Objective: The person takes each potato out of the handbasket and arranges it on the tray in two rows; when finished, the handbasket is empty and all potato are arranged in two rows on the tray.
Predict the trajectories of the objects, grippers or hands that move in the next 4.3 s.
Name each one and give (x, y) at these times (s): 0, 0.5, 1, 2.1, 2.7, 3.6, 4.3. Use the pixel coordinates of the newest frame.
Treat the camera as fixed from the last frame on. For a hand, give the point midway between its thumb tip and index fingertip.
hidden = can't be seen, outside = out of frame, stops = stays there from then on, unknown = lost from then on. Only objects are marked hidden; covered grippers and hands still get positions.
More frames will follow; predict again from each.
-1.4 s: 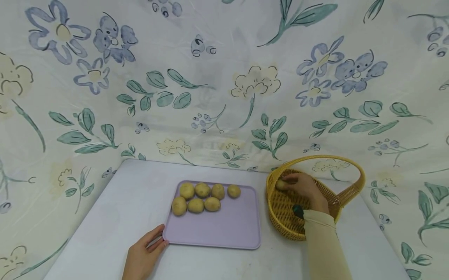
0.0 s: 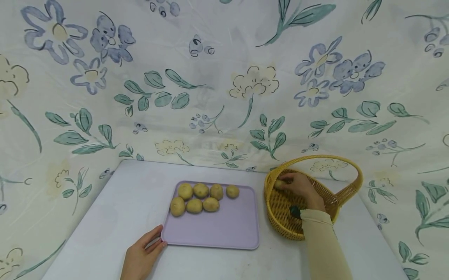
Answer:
small yellow potato: (280, 184) (280, 185) (280, 185) (280, 184) (281, 182) (289, 180) (282, 183)
right hand: (274, 183) (274, 183) (274, 183) (274, 182) (275, 181) (285, 180) (278, 183)

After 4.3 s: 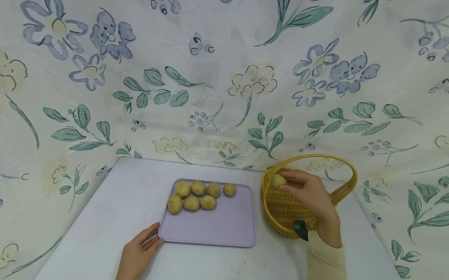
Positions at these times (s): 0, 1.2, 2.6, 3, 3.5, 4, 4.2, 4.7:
small yellow potato: (279, 181) (259, 186) (244, 188) (243, 189) (241, 190) (234, 196) (233, 196) (228, 199)
right hand: (275, 181) (256, 188) (239, 191) (238, 192) (236, 193) (229, 198) (228, 197) (223, 198)

